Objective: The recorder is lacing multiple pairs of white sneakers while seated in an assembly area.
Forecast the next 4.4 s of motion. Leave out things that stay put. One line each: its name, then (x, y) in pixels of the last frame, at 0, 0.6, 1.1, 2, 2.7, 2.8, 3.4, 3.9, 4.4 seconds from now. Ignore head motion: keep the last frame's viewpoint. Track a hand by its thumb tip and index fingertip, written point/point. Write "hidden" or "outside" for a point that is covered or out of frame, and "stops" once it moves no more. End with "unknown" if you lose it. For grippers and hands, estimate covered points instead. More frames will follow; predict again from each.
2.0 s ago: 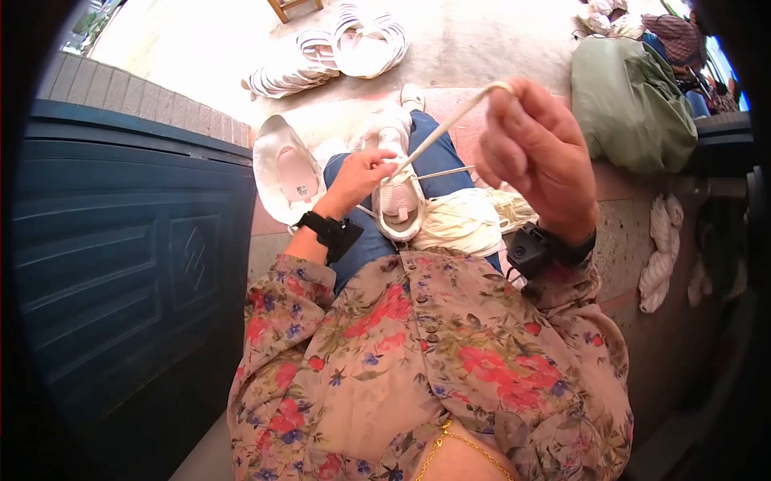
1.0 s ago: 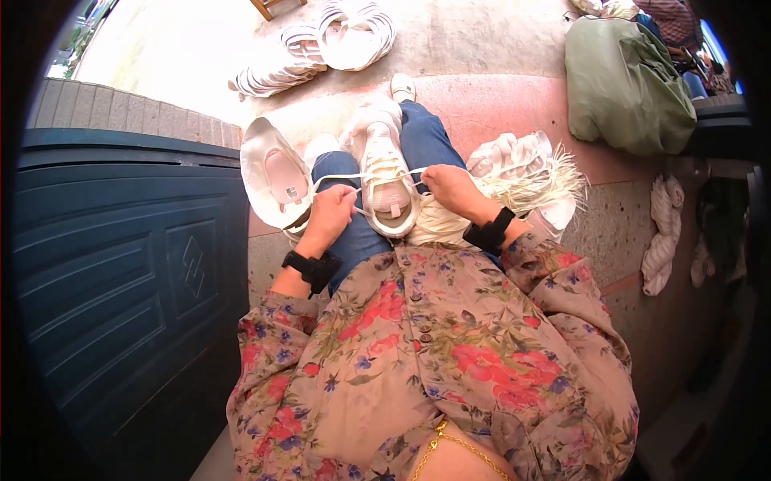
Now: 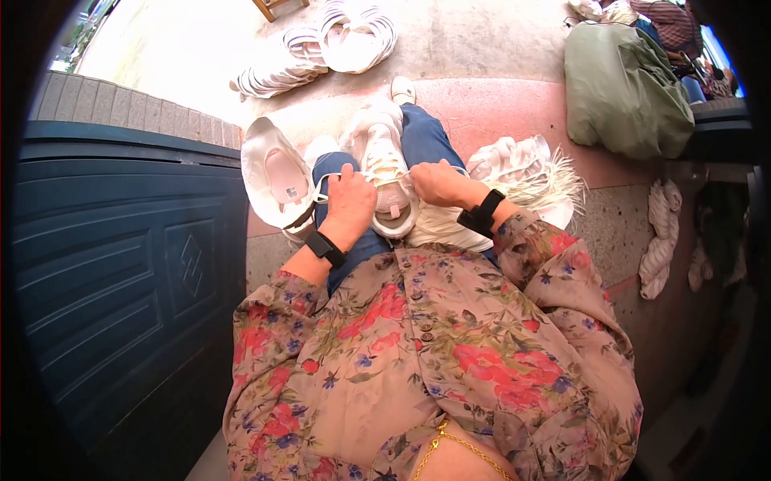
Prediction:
white and pink sneaker upper: (276, 172) (276, 172) (276, 172) (279, 174) (282, 181) (283, 181) (334, 178) (353, 183) (408, 147)
flat white shoelace: hidden hidden hidden hidden (431, 201) (438, 177) hidden hidden hidden
stack of white sneaker uppers: hidden hidden hidden (292, 237) (292, 237) (292, 237) (292, 237) (300, 210) (293, 217)
left hand: (366, 196)/(364, 194) (374, 201)/(367, 202) (377, 202)/(375, 197) (260, 168)/(238, 163) (271, 220)/(268, 213) (275, 223)/(265, 213) (359, 239)/(334, 214) (304, 217)/(302, 212) (386, 214)/(381, 171)
right hand: (419, 185)/(420, 184) (413, 187)/(410, 183) (412, 190)/(415, 192) (453, 161)/(444, 162) (445, 192)/(443, 189) (444, 149)/(448, 156) (344, 185)/(352, 200) (383, 174)/(386, 186) (435, 101)/(422, 106)

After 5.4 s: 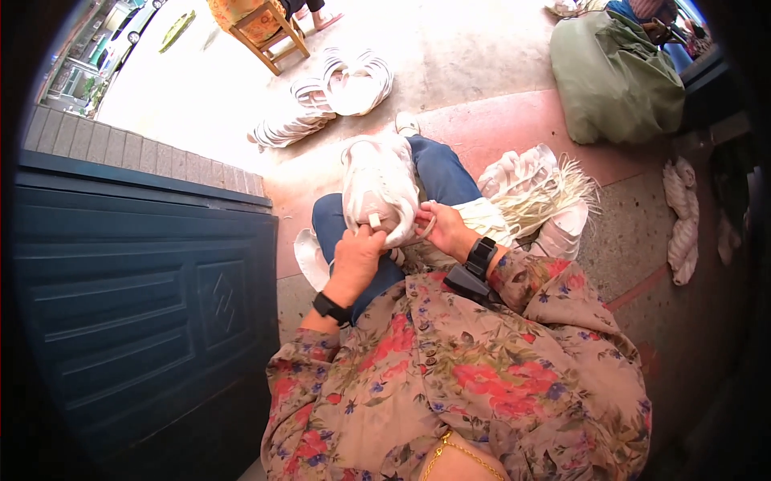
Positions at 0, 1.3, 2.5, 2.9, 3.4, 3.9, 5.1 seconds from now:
white and pink sneaker upper: (379, 190) (350, 200) (393, 196) (396, 200) (381, 203) (381, 203) (390, 209)
flat white shoelace: (426, 225) (414, 233) (509, 148) (430, 221) (392, 260) (416, 213) (385, 187)
left hand: (380, 251)/(384, 234) (339, 248)/(336, 229) (396, 252)/(405, 232) (402, 250)/(407, 242) (391, 243)/(398, 254) (418, 223)/(413, 235) (384, 192)/(369, 184)
right hand: (428, 203)/(417, 205) (414, 214)/(406, 220) (545, 73)/(527, 72) (412, 185)/(412, 198) (393, 274)/(399, 283) (403, 173)/(392, 174) (396, 184)/(398, 184)

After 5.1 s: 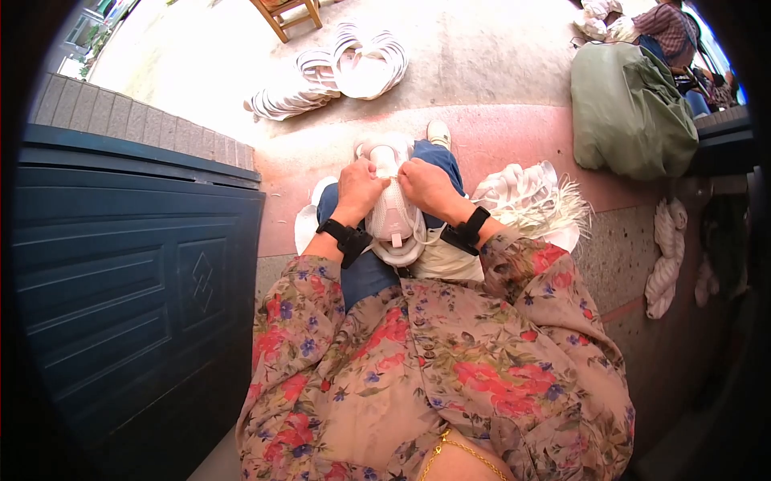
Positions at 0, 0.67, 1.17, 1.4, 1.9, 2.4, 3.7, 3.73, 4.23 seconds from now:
flat white shoelace: (390, 178) (383, 180) (386, 174) (381, 173) (387, 178) (389, 174) (406, 176) (405, 174) (380, 186)
stack of white sneaker uppers: (308, 224) (308, 224) (308, 224) (308, 224) (308, 224) (308, 224) (308, 224) (308, 224) (260, 263)
left hand: (388, 183)/(373, 172) (381, 187)/(373, 177) (378, 178)/(375, 176) (252, 175)/(254, 176) (170, 238)/(175, 232) (217, 264)/(221, 264) (336, 295)/(348, 297) (335, 294)/(347, 296) (259, 240)/(263, 248)
right hand: (403, 177)/(404, 178) (394, 172)/(389, 169) (393, 171)/(391, 162) (435, 181)/(434, 170) (649, 145)/(641, 136) unknown

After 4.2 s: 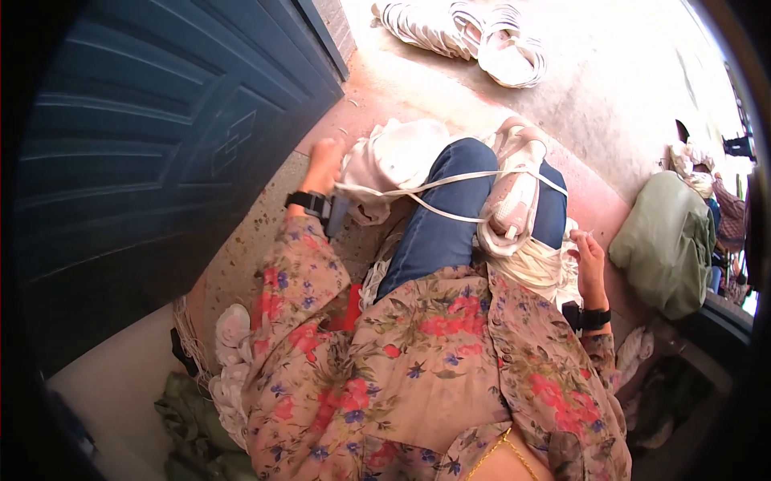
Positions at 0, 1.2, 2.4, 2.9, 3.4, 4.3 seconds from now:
white and pink sneaker upper: (513, 195) (503, 204) (496, 204) (501, 194) stops
flat white shoelace: (506, 172) (522, 176) (541, 174) (538, 179) (540, 183) (506, 159)
stack of white sneaker uppers: (388, 168) (427, 153) stops
left hand: (344, 137)/(342, 147) (520, 174)/(516, 179) (513, 181)/(504, 179) (515, 182)/(509, 181) (518, 191)/(512, 186) (497, 162)/(491, 162)
right hand: (581, 234)/(571, 237) (527, 186)/(524, 187) (508, 190)/(511, 190) (516, 193)/(517, 189) (520, 195)/(519, 189) (513, 162)/(517, 163)

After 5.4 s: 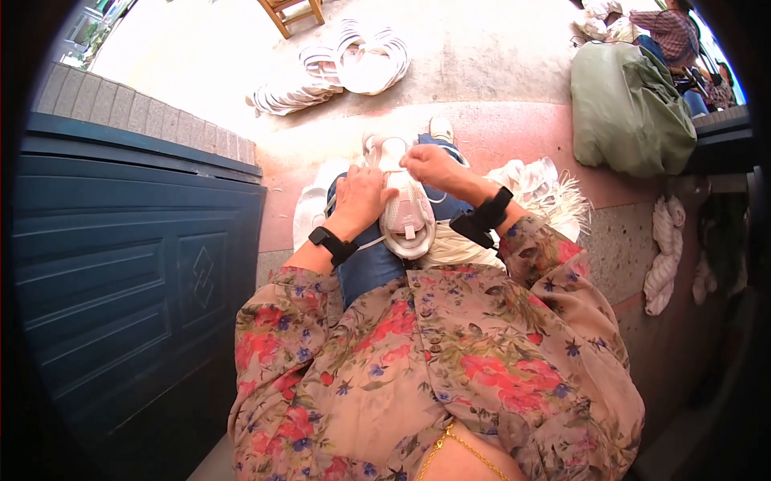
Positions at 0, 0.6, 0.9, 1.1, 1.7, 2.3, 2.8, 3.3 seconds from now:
white and pink sneaker upper: (406, 202) (401, 204) (401, 204) (403, 202) (408, 206) (408, 206) (409, 199) (420, 211)
flat white shoelace: (400, 170) (420, 158) (421, 156) (423, 158) (424, 171) (411, 175) (415, 169) (404, 171)
left hand: (388, 184)/(375, 182) (376, 188)/(377, 184) (378, 186)/(381, 180) (380, 193)/(385, 177) (417, 184)/(416, 183) (383, 175)/(385, 171) (389, 173)/(379, 170) (347, 168)/(346, 161)
right hand: (402, 162)/(403, 172) (390, 188)/(392, 187) (388, 186)/(390, 186) (407, 197)/(412, 197) (430, 170)/(417, 173) (415, 189)/(408, 187) (411, 231)/(405, 238) (497, 122)/(453, 122)

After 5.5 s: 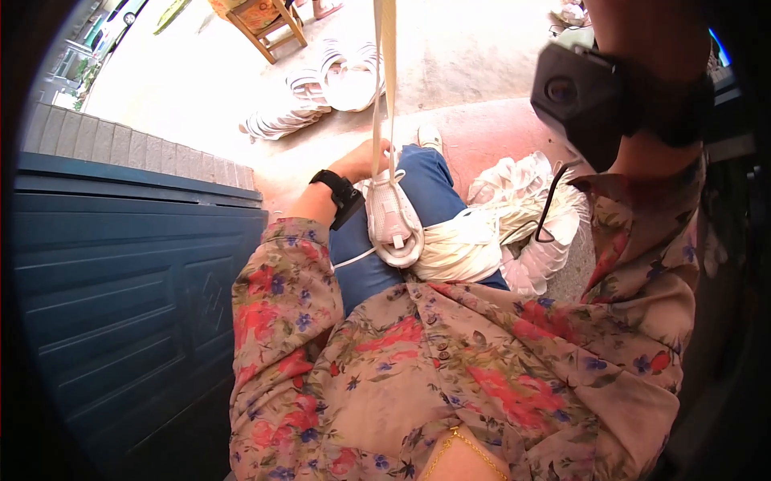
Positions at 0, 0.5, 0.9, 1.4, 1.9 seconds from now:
flat white shoelace: hidden hidden (425, 135) (380, 189) (383, 190)
left hand: (389, 163)/(389, 149) (357, 166)/(360, 165) (367, 184)/(363, 189) stops

